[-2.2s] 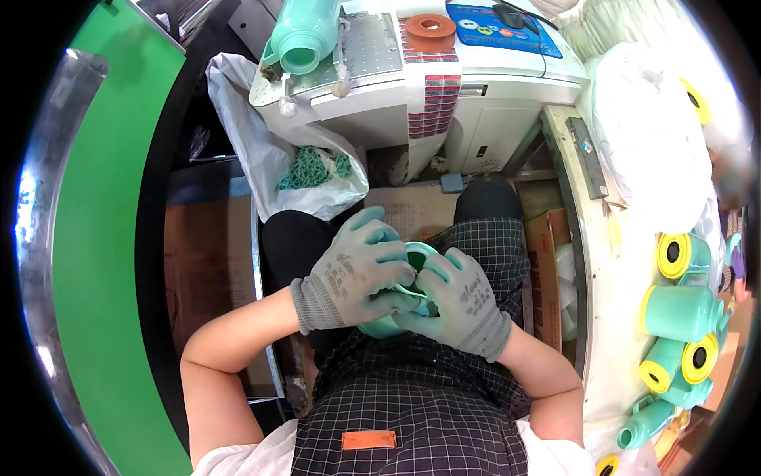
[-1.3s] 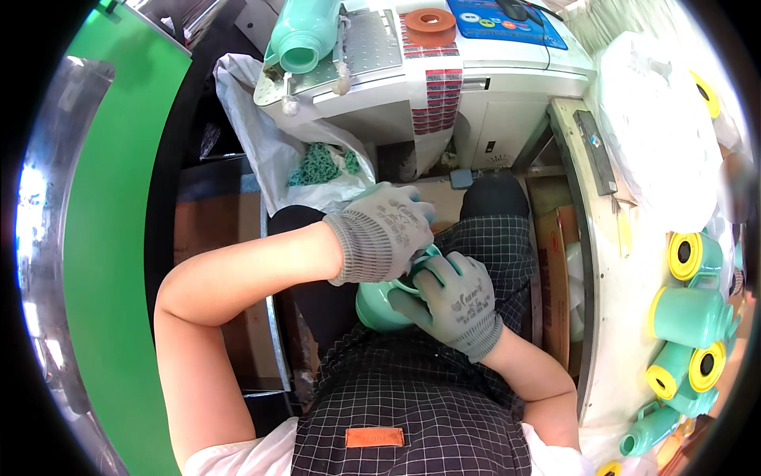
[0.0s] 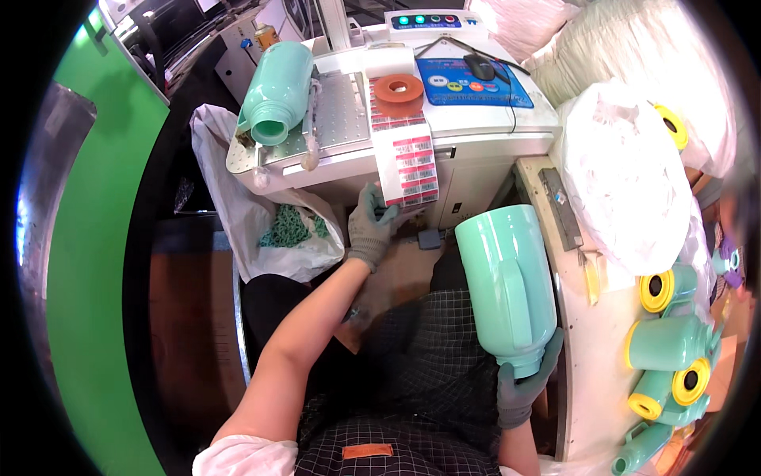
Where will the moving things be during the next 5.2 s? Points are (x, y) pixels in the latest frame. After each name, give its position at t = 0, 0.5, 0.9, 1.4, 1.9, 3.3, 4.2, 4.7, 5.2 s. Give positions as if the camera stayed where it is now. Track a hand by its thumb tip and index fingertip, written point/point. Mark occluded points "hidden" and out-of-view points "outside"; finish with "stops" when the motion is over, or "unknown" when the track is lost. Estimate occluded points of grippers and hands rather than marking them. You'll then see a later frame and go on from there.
mint green thermos shell: (508, 286) (495, 290) (495, 302) (507, 292) (518, 176) (279, 93) stops
mint green thermos shell: (278, 90) (278, 90) (278, 90) (278, 90) (253, 93) (356, 349) (360, 305) (391, 309) (410, 355)
yellow round base cap: outside outside outside outside outside outside (623, 432) (498, 342) (491, 354)
red and white barcode sticker: hidden (378, 206) (463, 269) (498, 254) (494, 113) hidden hidden hidden hidden
left hand: (394, 205)/(382, 184) (378, 214)/(371, 206) (453, 268)/(453, 266) (360, 237)/(333, 218) (274, 143)/(285, 115) (314, 297)/(318, 265) (291, 253)/(311, 253) (306, 297)/(328, 294) (328, 317)/(350, 319)
right hand: (502, 364)/(560, 332) (485, 368)/(538, 337) (477, 375)/(537, 345) (499, 370)/(553, 337) (542, 277)/(594, 230) (560, 358)/(594, 342) (618, 452)/(620, 453) (495, 347)/(515, 329) (481, 379)/(504, 337)

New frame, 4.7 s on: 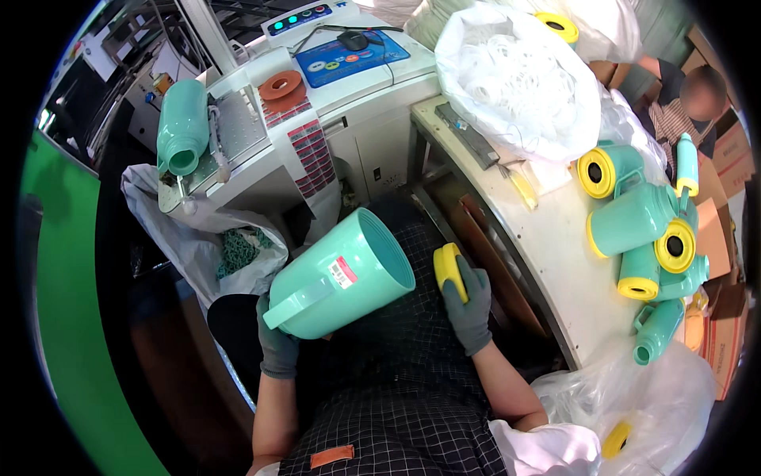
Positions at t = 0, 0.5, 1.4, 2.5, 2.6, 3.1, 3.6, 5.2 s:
mint green thermos shell: (339, 277) (359, 302) (642, 132) hidden hidden (622, 121) stops
yellow round base cap: (449, 273) (419, 270) (623, 172) hidden hidden (641, 136) (641, 136) hidden
yellow round base cap: (616, 439) (616, 439) (616, 439) (616, 439) (616, 439) (616, 439) (634, 431) (608, 325)
left hand: (264, 295)/(282, 286) (289, 306)/(309, 301) (341, 324)/(328, 280) (380, 316)/(368, 300) (369, 315)/(360, 300) (355, 313)/(357, 309) (330, 311)/(331, 299) (369, 320)/(358, 312)
right hand: (450, 279)/(464, 257) (431, 304)/(434, 255) (642, 208)/(626, 188) (428, 251)/(426, 240) (426, 257)/(430, 241) (646, 453)/(646, 451) (609, 432)/(624, 438) (477, 323)/(478, 310)

